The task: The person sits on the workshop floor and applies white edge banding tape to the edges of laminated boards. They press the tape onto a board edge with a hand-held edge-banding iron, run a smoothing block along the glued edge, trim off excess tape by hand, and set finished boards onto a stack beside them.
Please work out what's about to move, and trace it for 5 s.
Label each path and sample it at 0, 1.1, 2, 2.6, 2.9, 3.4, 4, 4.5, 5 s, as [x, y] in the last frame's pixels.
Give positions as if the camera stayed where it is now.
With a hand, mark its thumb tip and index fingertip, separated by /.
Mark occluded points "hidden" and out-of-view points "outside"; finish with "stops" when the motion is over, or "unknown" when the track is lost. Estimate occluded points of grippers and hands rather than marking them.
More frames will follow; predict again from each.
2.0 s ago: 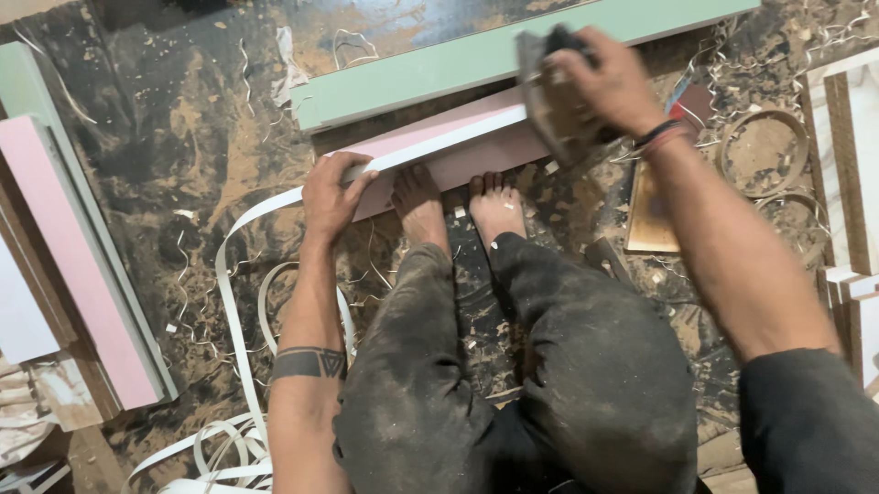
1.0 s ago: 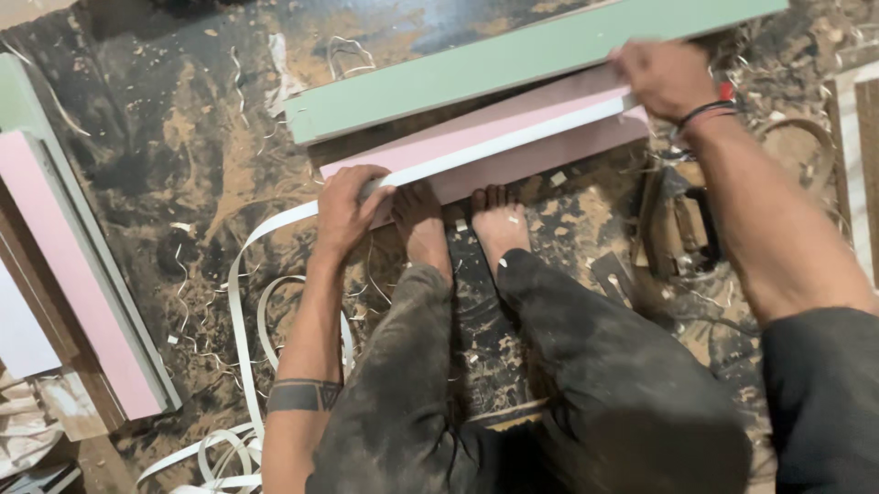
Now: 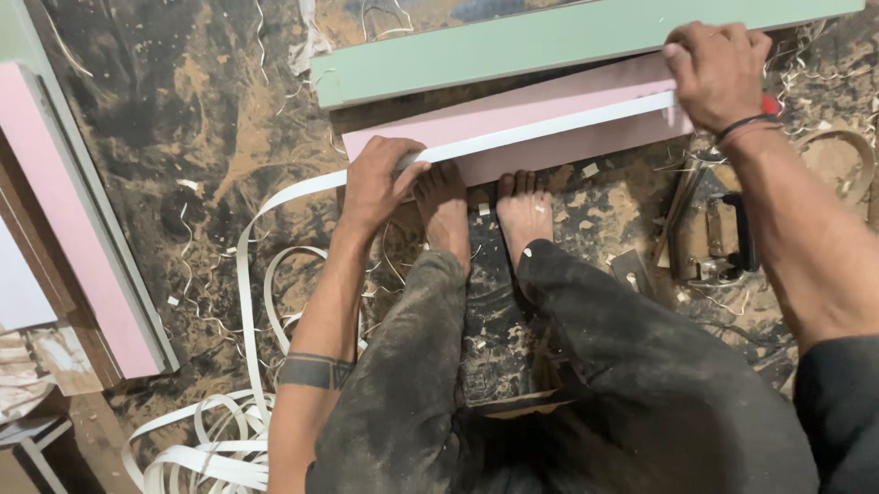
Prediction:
metal iron with black handle: [711, 226] [711, 226] [711, 226] [711, 226] [711, 226] [711, 226] [704, 214] [671, 119] [495, 164]
green laminated board with white edge: [543, 134] [567, 124] [575, 121] [751, 94] [710, 104] [673, 114] [663, 116] [602, 128] [643, 117]
long white edge banding tape: [243, 261] [251, 250] [249, 253] [299, 285] [294, 281] [293, 269] [286, 274] [281, 288] [274, 302]
left hand: [426, 165]/[417, 147] [428, 161]/[422, 140] [429, 159]/[423, 138] [470, 151]/[462, 126] [486, 153]/[480, 135] [458, 162]/[452, 147] [459, 156]/[449, 144] [465, 158]/[458, 144] [450, 155]/[448, 143]
right hand: [655, 51]/[667, 43] [439, 144]/[420, 101] [453, 156]/[437, 117] [641, 122]/[636, 82] [607, 125]/[589, 108] [679, 150]/[719, 119] [732, 170]/[725, 175] [678, 39]/[682, 46] [495, 87]/[516, 86]

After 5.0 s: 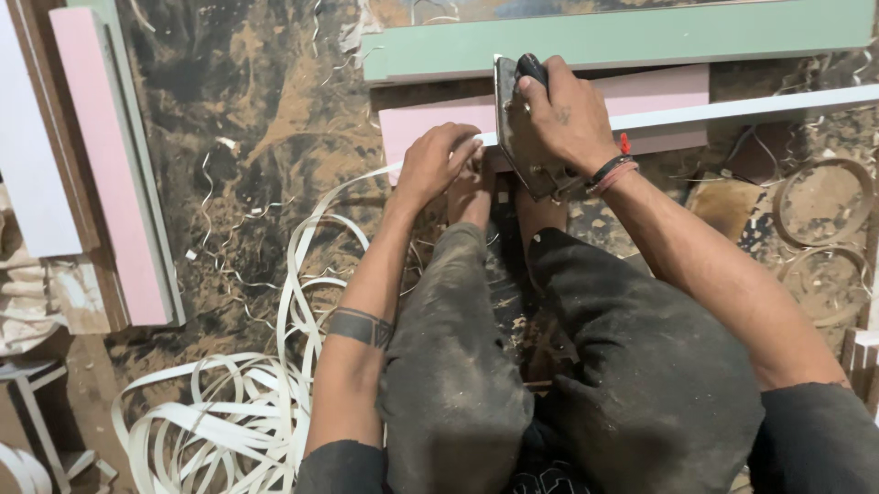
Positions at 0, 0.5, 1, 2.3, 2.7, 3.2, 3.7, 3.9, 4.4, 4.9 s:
metal iron with black handle: [526, 137] [500, 143] [501, 141] [611, 119] [499, 137] [497, 136] [498, 134] [498, 133] [654, 114] [626, 112]
green laminated board with white edge: [659, 123] [650, 122] [654, 122] [723, 118] [652, 125] [656, 125] [654, 124] [654, 124] [600, 139] [578, 141]
left hand: [477, 142]/[475, 133] [483, 136]/[476, 143] [489, 143]/[491, 124] stops
right hand: [528, 81]/[546, 84] [517, 82]/[539, 84] [512, 88]/[534, 86] [622, 71]/[633, 67] [500, 92]/[522, 87] [500, 93]/[520, 87] [498, 93]/[519, 86] [497, 91]/[517, 86] [669, 64]/[684, 56] [635, 67]/[649, 63]

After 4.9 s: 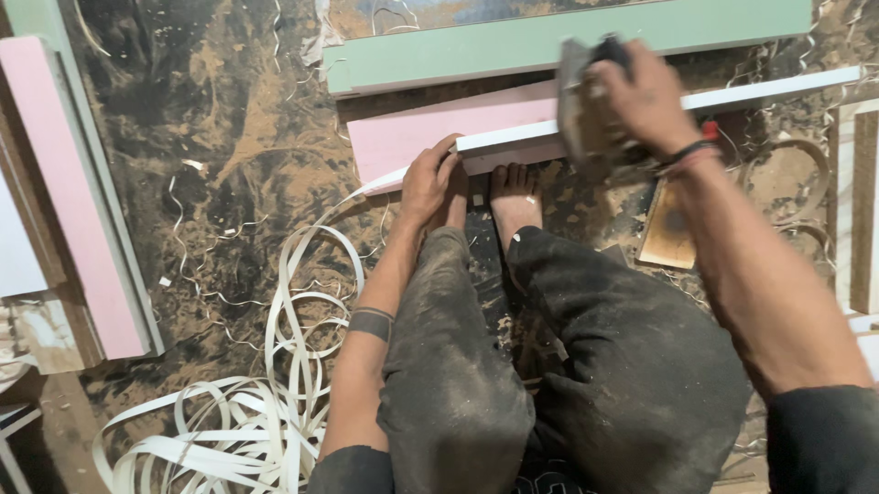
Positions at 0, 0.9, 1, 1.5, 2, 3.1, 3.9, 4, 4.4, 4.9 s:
metal iron with black handle: [595, 110] [683, 109] [698, 133] [674, 220] stops
green laminated board with white edge: [549, 139] [611, 131] [627, 126] [626, 120] [633, 126] [621, 132] [636, 128] [636, 128] [622, 84] [614, 46]
long white edge banding tape: [284, 268] [291, 261] [292, 255] [287, 266] [277, 274] [280, 275] [283, 266] [283, 271] [302, 268] [314, 443]
left hand: [458, 154]/[458, 132] [448, 158]/[448, 137] [445, 157]/[446, 137] [440, 163]/[440, 144] [447, 172]/[449, 152] [444, 175]/[444, 157] [448, 169]/[447, 157] [449, 167]/[449, 152] [483, 72]/[488, 30] outside
right hand: [598, 64]/[611, 59] [693, 68]/[704, 73] [712, 102]/[715, 110] [679, 156]/[695, 163] [518, 101]/[530, 91] [418, 160]/[403, 124] [442, 159]/[455, 118] [457, 168]/[470, 118] [636, 85]/[645, 53] [579, 83]/[580, 39]

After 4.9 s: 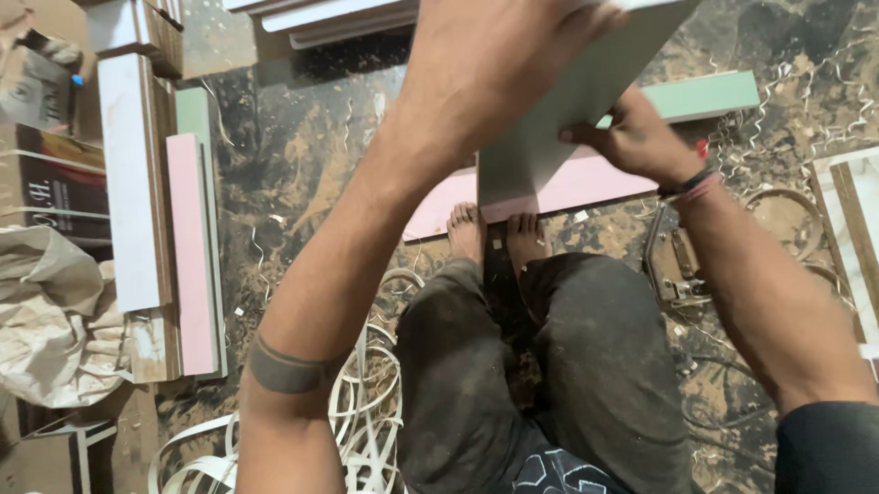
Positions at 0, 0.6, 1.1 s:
green laminated board with white edge: [570, 103] [560, 83] [555, 77]
long white edge banding tape: [360, 364] [429, 235] [431, 224]
left hand: [603, 16]/outside [523, 21]/outside [511, 15]/[506, 2]
right hand: [561, 136]/[559, 108] [646, 162]/[678, 142] [660, 209]/[664, 208]

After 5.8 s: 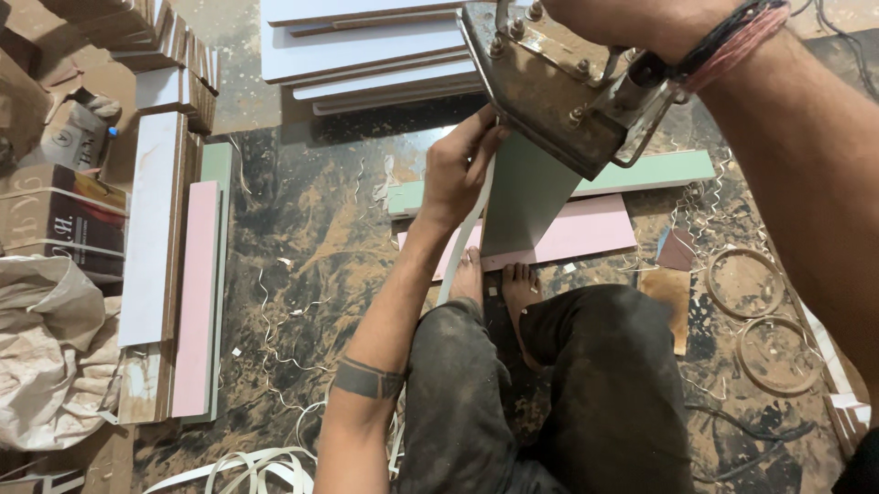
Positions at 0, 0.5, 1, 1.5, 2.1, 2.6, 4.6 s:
metal iron with black handle: hidden hidden [669, 239] [651, 300] stops
green laminated board with white edge: [527, 189] [539, 166] [550, 158] [548, 161] [549, 172] [561, 162] [578, 167]
long white edge banding tape: [459, 247] [461, 244] [472, 234] [470, 236] [452, 270] [444, 278] [379, 331]
left hand: [501, 130]/[500, 98] [504, 132]/[506, 105] [492, 143]/[494, 119] [488, 148]/[490, 124] [511, 150]/[512, 126] [515, 142]/[517, 117] [438, 215]/[443, 238]

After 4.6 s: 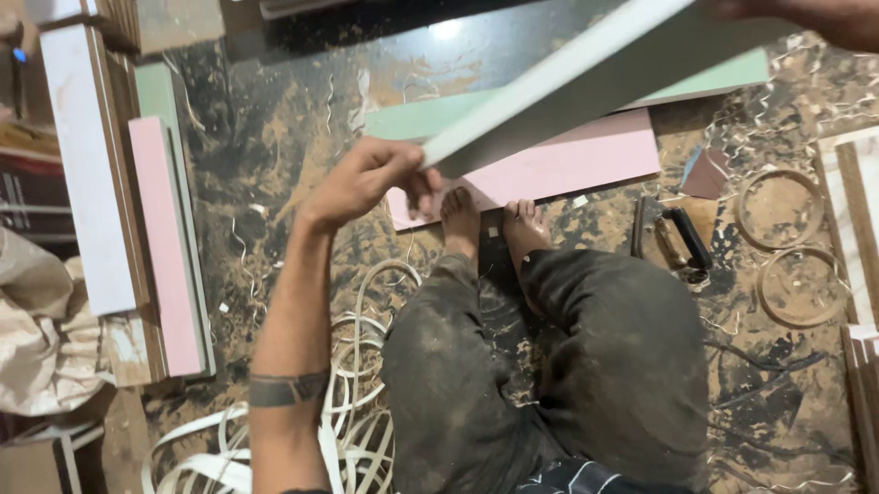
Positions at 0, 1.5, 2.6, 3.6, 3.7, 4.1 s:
metal iron with black handle: [673, 240] [673, 240] [703, 155] [663, 131] [686, 123] [585, 138]
green laminated board with white edge: [604, 82] [549, 168] [562, 164] [548, 168] [552, 166] [534, 171]
long white edge banding tape: [361, 302] [340, 235] [345, 225] [341, 242] stops
left hand: [421, 157]/[431, 185] [526, 179]/[528, 160] [525, 171]/[521, 159] [530, 174]/[518, 165] stops
right hand: [689, 43]/[698, 11] [571, 170]/[573, 151] [736, 111]/[731, 137] [671, 82]/[685, 81] [699, 76]/[713, 71] [583, 104]/[606, 108]

